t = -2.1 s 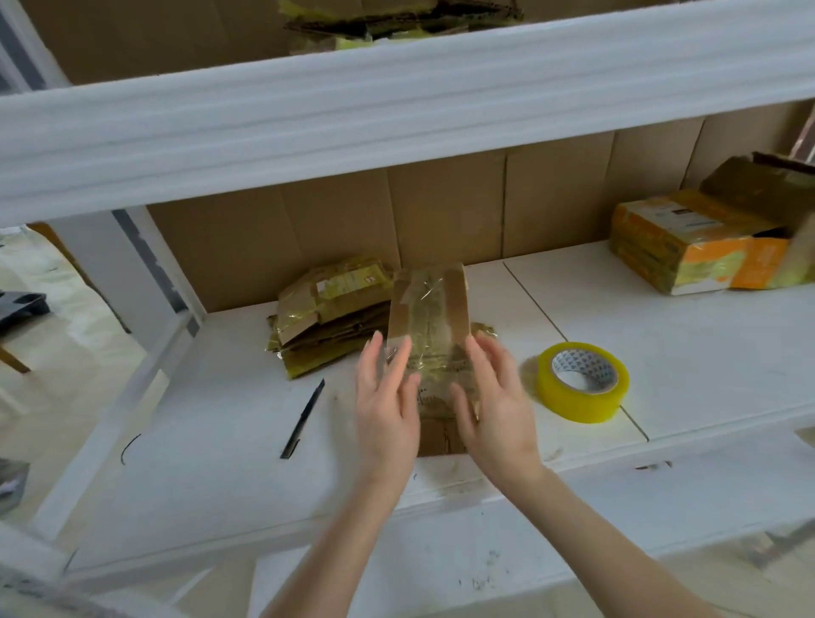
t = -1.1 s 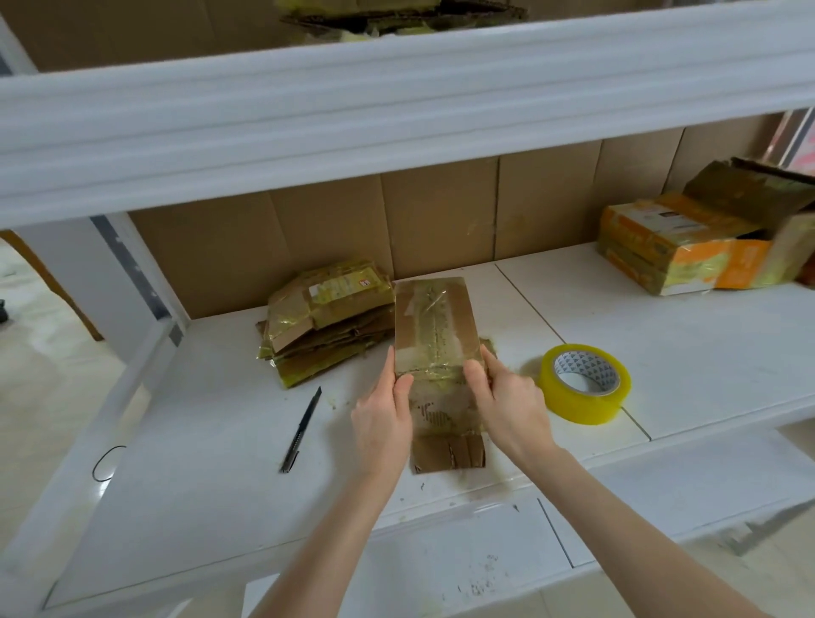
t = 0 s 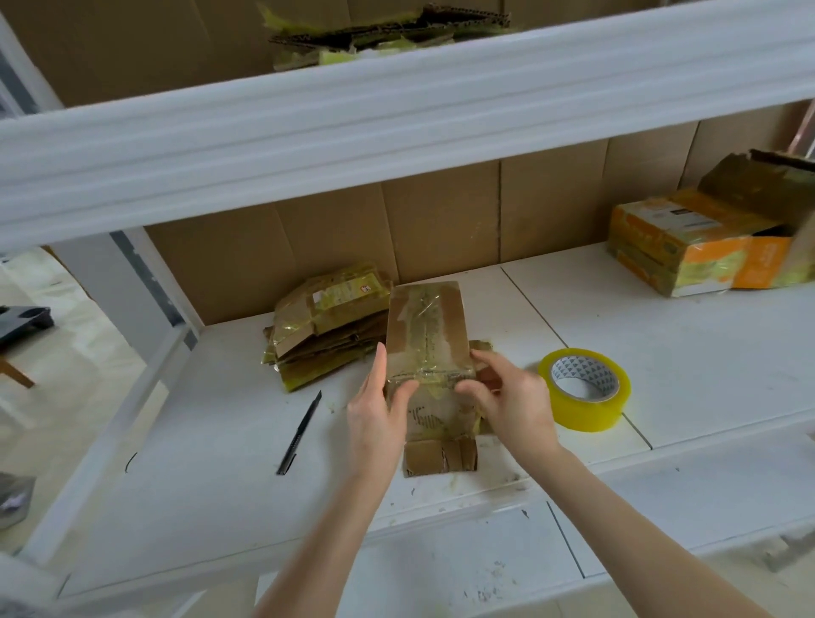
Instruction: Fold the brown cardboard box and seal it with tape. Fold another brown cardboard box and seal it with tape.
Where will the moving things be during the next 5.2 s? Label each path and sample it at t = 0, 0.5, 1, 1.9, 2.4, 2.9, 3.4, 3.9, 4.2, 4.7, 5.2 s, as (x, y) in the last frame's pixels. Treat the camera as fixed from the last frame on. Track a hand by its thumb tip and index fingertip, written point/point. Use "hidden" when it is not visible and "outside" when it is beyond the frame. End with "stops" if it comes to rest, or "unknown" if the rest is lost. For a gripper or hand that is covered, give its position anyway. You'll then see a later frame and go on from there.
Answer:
small brown cardboard box: (432, 372) (428, 371) (428, 370) (496, 263) (572, 246) (629, 225) (620, 257) (626, 246) stops
brown cardboard box with yellowed label: (331, 302) (331, 302) (331, 302) (331, 302) (331, 302) (331, 302) (331, 302) (331, 302) (331, 302) (329, 301) (309, 305)
thin black utility knife: (299, 433) (299, 433) (299, 433) (299, 433) (299, 433) (299, 433) (299, 433) (299, 433) (280, 442) (243, 458) (232, 448)
left hand: (411, 380)/(376, 342) (381, 388)/(383, 360) (386, 361)/(383, 348) (447, 312)/(442, 263) (548, 247)/(527, 240) (626, 238)/(607, 214) (640, 286)/(607, 277) (477, 303)/(456, 282) (345, 368)/(325, 349) (253, 430)/(245, 427) (232, 320)/(198, 318)
right hand: (458, 379)/(471, 345) (474, 387)/(468, 362) (461, 371)/(466, 349) (566, 235)/(532, 256) (643, 233)/(620, 240) (691, 244)/(687, 223) (686, 268)/(694, 251) (521, 287)/(514, 266) (394, 330)/(401, 309) (361, 288)/(372, 298) (370, 331)/(368, 317)

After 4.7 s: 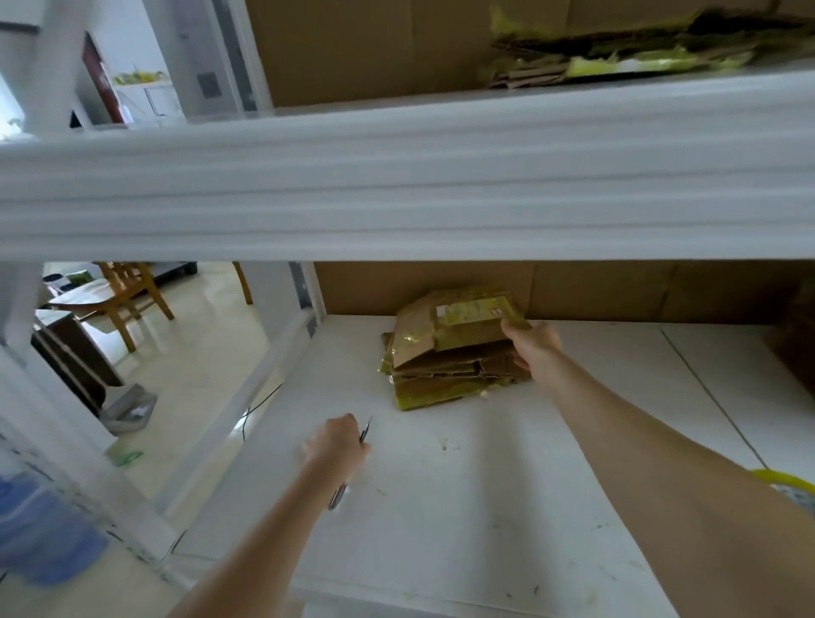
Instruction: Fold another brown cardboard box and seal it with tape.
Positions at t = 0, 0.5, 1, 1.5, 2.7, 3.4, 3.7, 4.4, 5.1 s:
brown cardboard box with yellowed label: (456, 321) (442, 324) (486, 437) (495, 440) (504, 463) (500, 472) (500, 476) (508, 476) (513, 481)
yellow tape roll: (787, 483) (787, 483) (787, 483) (787, 483) (787, 483) (787, 483) (787, 483) (787, 483) (562, 387)
left hand: (360, 439)/(352, 432) (375, 328)/(339, 314) (419, 433)/(406, 403) (430, 434)/(385, 364) (495, 447)/(425, 341) (478, 439)/(477, 402) (477, 429)/(477, 395) (511, 469)/(502, 401) (523, 460)/(503, 409)
right hand: (501, 319)/(512, 332) (510, 373)/(511, 357) (544, 454)/(586, 413) (551, 460)/(603, 421) (566, 458)/(549, 436) (545, 443)/(543, 403) (542, 460)/(538, 405) (591, 451)/(616, 401) (533, 314)/(513, 326)

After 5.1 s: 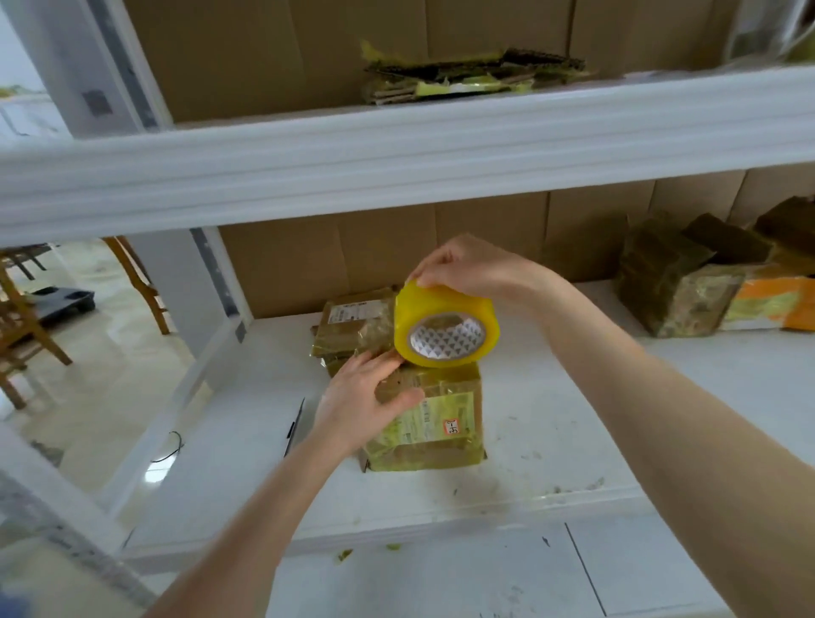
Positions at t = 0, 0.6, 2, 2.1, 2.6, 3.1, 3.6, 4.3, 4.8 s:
brown cardboard box with yellowed label: (424, 408) (420, 405) (423, 409) (424, 408) (431, 401) (422, 400) (428, 389) (414, 379) (414, 379)
yellow tape roll: (446, 325) (415, 323) (476, 321) (513, 323) (533, 382) (534, 388) (544, 412) (537, 419) (530, 416)
left hand: (425, 385)/(411, 357) (355, 337)/(359, 354) (413, 392)/(391, 339) (412, 393)/(392, 340) (442, 396)/(411, 347) (487, 388)/(455, 338) (462, 381)/(448, 339) (369, 377)/(362, 363) (283, 432)/(282, 433)
right hand: (415, 271)/(400, 281) (415, 323)/(427, 285) (468, 312)/(463, 275) (492, 314)/(481, 277) (520, 373)/(504, 335) (540, 355)/(518, 346) (518, 377)/(512, 372) (505, 364)/(502, 372) (497, 366)/(501, 377)

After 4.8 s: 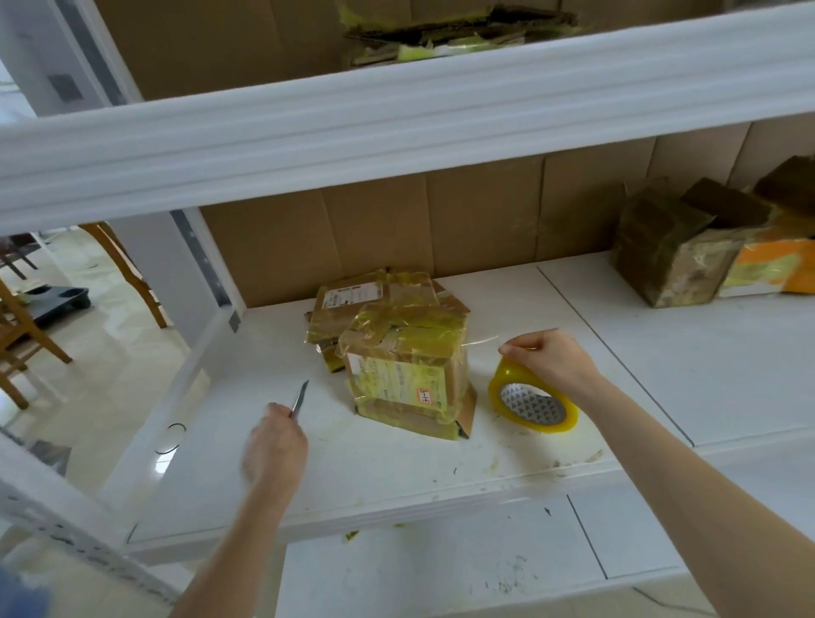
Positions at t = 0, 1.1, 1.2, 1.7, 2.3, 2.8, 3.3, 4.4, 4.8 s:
brown cardboard box with yellowed label: (407, 368) (407, 368) (407, 368) (407, 368) (407, 368) (407, 368) (407, 368) (445, 362) (438, 367)
yellow tape roll: (532, 394) (535, 392) (536, 392) (543, 395) (539, 395) (538, 400) (532, 359) (502, 349) (509, 359)
thin black utility knife: (297, 404) hidden hidden hidden hidden hidden (338, 341) (297, 429) (297, 429)
left hand: (285, 418)/(284, 420) (454, 360)/(465, 345) (455, 359)/(465, 349) (462, 358)/(475, 351) (456, 368)/(469, 362) (429, 386)/(442, 381) (337, 335)/(339, 325) (463, 374)/(475, 316) (448, 374)/(458, 325)
right hand: (498, 344)/(502, 355) (505, 341)/(501, 351) (505, 339)/(502, 349) (517, 342)/(514, 350) (512, 338)/(507, 347) (518, 346)/(511, 353) (530, 327)/(523, 316) (502, 322)/(497, 306) (509, 324)/(507, 315)

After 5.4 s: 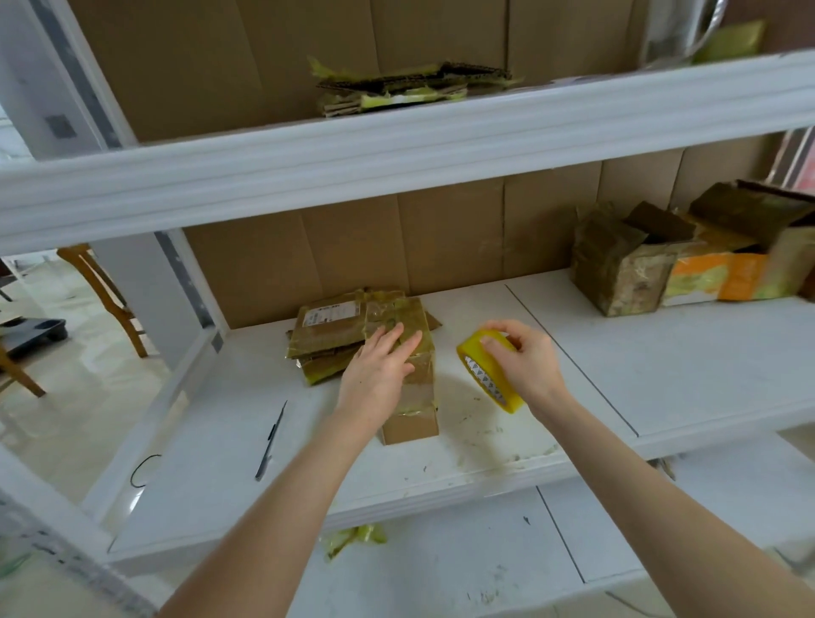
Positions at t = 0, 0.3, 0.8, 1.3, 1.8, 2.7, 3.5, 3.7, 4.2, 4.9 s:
brown cardboard box with yellowed label: (402, 367) (400, 368) (400, 368) (400, 368) (400, 368) (400, 368) (383, 366) (384, 366) (380, 366) (379, 356)
yellow tape roll: (492, 370) (495, 371) (457, 402) (482, 401) (495, 363) (447, 362) (442, 386) (448, 388) (475, 390) (463, 390)
thin black utility knife: (271, 441) (271, 441) (271, 441) (271, 441) (271, 441) (271, 441) (271, 441) (271, 441) (271, 441) (279, 425)
left hand: (409, 360)/(414, 324) (449, 320)/(424, 288) (414, 319)/(417, 329) (332, 344)/(336, 347) (337, 354)/(337, 352) (354, 355)/(352, 344) (384, 378)/(390, 342) (382, 383)/(400, 351) (369, 379)/(389, 347) (271, 435)/(261, 441)
right hand: (482, 336)/(478, 325) (482, 344)/(475, 331) (479, 417)/(467, 407) (491, 385)/(471, 369) (477, 341)/(475, 330) (426, 350)/(435, 344) (415, 371)/(423, 356) (437, 389)/(439, 357) (461, 376)/(459, 355) (451, 361)/(450, 365)

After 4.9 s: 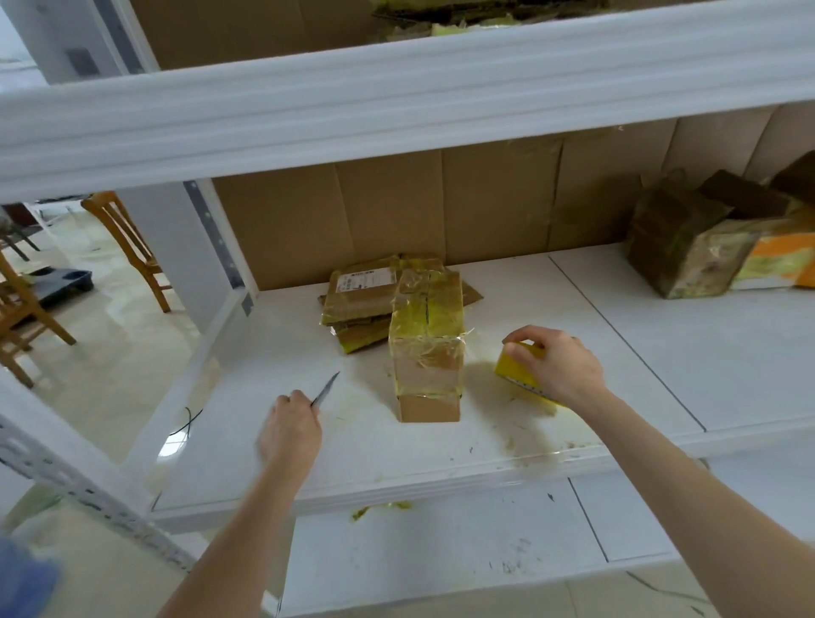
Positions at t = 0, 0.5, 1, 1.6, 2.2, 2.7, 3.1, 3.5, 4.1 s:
brown cardboard box with yellowed label: (428, 344) (428, 344) (428, 344) (428, 344) (428, 344) (428, 344) (428, 344) (432, 322) (431, 332)
yellow tape roll: (527, 373) (536, 374) (545, 373) (543, 367) (549, 368) (572, 346) (609, 371) (596, 376) (596, 376)
thin black utility knife: (321, 395) (489, 349) (404, 348) (329, 348) (319, 405) stops
left hand: (311, 404)/(300, 409) (465, 380)/(481, 332) (453, 382)/(466, 369) (324, 366)/(321, 353) (523, 318)/(523, 305) (540, 309)/(533, 317) (391, 325)/(397, 305) (427, 332)/(388, 294) (406, 313)/(401, 292)
right hand: (507, 339)/(505, 344) (516, 332)/(512, 339) (527, 337)/(520, 348) (533, 314)/(527, 322) (538, 316)/(533, 324) (552, 324)/(555, 294) (556, 368)/(551, 353) (438, 347)/(468, 301) (454, 329)/(466, 304)

